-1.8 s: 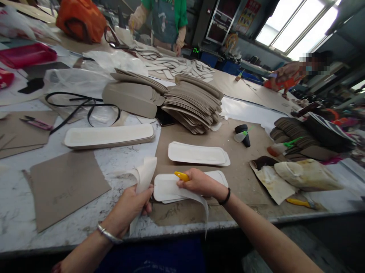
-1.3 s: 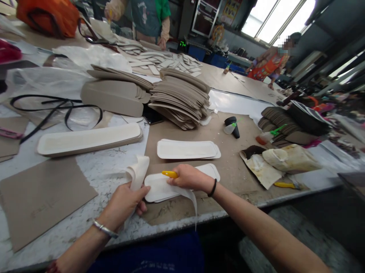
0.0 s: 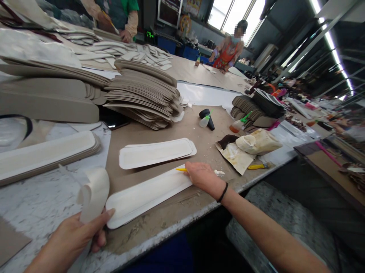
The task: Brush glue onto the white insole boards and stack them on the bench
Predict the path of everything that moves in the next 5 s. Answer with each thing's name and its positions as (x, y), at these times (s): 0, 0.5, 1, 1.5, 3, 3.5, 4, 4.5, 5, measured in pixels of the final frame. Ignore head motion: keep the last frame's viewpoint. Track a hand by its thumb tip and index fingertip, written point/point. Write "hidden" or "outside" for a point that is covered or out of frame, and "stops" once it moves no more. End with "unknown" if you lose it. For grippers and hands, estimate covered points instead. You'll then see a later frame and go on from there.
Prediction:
yellow-handled glue brush: (187, 171) (203, 173) (205, 182) (204, 167) (213, 169) (210, 161) (209, 150) (153, 197) (162, 198)
bunch of white fabric strips: (93, 197) (73, 213) (64, 216) (72, 187) hidden (80, 186) (83, 195) (89, 203) (89, 205)
white fabric strip: (149, 193) (147, 194) (147, 198) (150, 176) (155, 180) (154, 168) (152, 154) stops
white insole board: (150, 196) (147, 197) (146, 201) (149, 178) (155, 182) (154, 169) (152, 154) stops
left hand: (121, 205)/(104, 238) (104, 208)/(84, 245) (97, 208)/(68, 256) (104, 180)/(84, 215) unknown
right hand: (187, 171)/(188, 171) (197, 173)/(199, 177) (187, 176)/(196, 181) (190, 159)/(197, 165) (195, 167)/(199, 171) (195, 153)/(202, 160) (199, 136)/(196, 147) (152, 185)/(158, 187) (160, 191)/(164, 193)

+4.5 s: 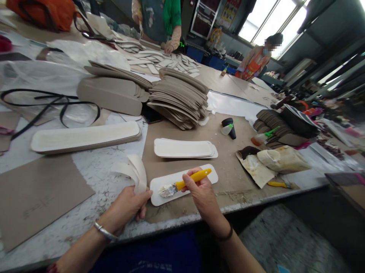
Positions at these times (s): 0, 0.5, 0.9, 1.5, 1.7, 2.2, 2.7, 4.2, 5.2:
yellow-handled glue brush: (185, 183) (191, 186) (227, 177) (185, 204) (206, 187) (196, 188) (170, 194) (172, 183) (212, 173)
bunch of white fabric strips: (136, 176) (137, 177) (138, 179) (137, 179) (139, 178) (127, 190) (134, 209) (136, 183) (140, 182)
white fabric strip: hidden hidden hidden hidden hidden hidden (154, 178) (186, 193) (178, 187)
left hand: (156, 190)/(144, 208) (156, 193)/(143, 216) (156, 191)/(143, 220) (157, 193)/(145, 215) (157, 193)/(146, 212) (143, 192)/(150, 201) (158, 208)/(160, 207) (154, 194)/(144, 206) (157, 190)/(144, 216)
right hand: (187, 172)/(188, 177) (191, 179)/(192, 183) (222, 173)/(221, 174) (182, 202)/(180, 205) (202, 183)/(201, 187) (179, 186)/(180, 189) (150, 193)/(161, 204) (175, 193)/(176, 186) (210, 177)/(210, 178)

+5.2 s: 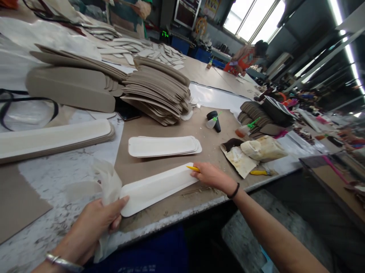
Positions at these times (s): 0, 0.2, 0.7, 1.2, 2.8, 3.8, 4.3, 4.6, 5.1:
yellow-handled glue brush: (196, 169) (192, 168) (189, 167) (206, 163) (201, 138) (189, 137) (104, 109) (109, 112) (85, 149)
bunch of white fabric strips: (108, 188) (109, 187) (112, 188) (108, 187) hidden (75, 135) outside outside (39, 155)
white fabric strip: (160, 187) (157, 187) (155, 189) (159, 189) (165, 147) hidden (42, 134) (49, 134) (26, 132)
white insole board: (160, 189) (160, 189) (160, 189) (160, 192) (166, 147) hidden (39, 134) (47, 134) (26, 132)
stack of white insole boards: (164, 149) (164, 149) (164, 149) (164, 149) (166, 151) (143, 150) (43, 138) (50, 138) (29, 138)
right hand: (193, 173)/(194, 174) (191, 173)/(192, 173) (189, 173)/(191, 171) (199, 165)/(202, 172) (191, 142)/(197, 144) (173, 145)/(182, 146) (84, 118)/(110, 118) (96, 119)/(118, 120) (34, 155)/(76, 167)

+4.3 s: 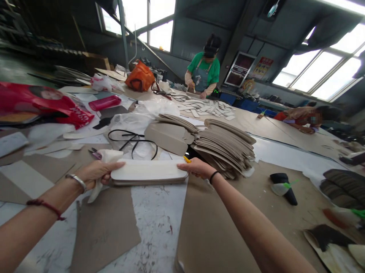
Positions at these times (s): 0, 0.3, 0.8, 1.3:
yellow-handled glue brush: (188, 160) (189, 161) (196, 209) (232, 221)
bunch of white fabric strips: (107, 161) (124, 173) (165, 201) (207, 225)
right hand: (175, 165)/(190, 167) (179, 165)/(193, 169) (176, 210)/(183, 222) (215, 222)/(223, 231)

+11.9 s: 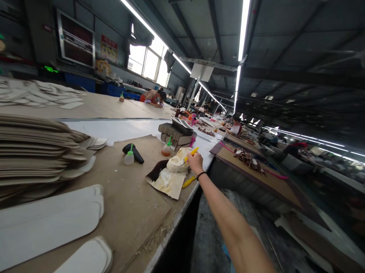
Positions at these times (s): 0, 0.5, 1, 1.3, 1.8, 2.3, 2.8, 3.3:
yellow-handled glue brush: hidden (179, 157) (69, 272) outside outside (95, 259) outside hidden

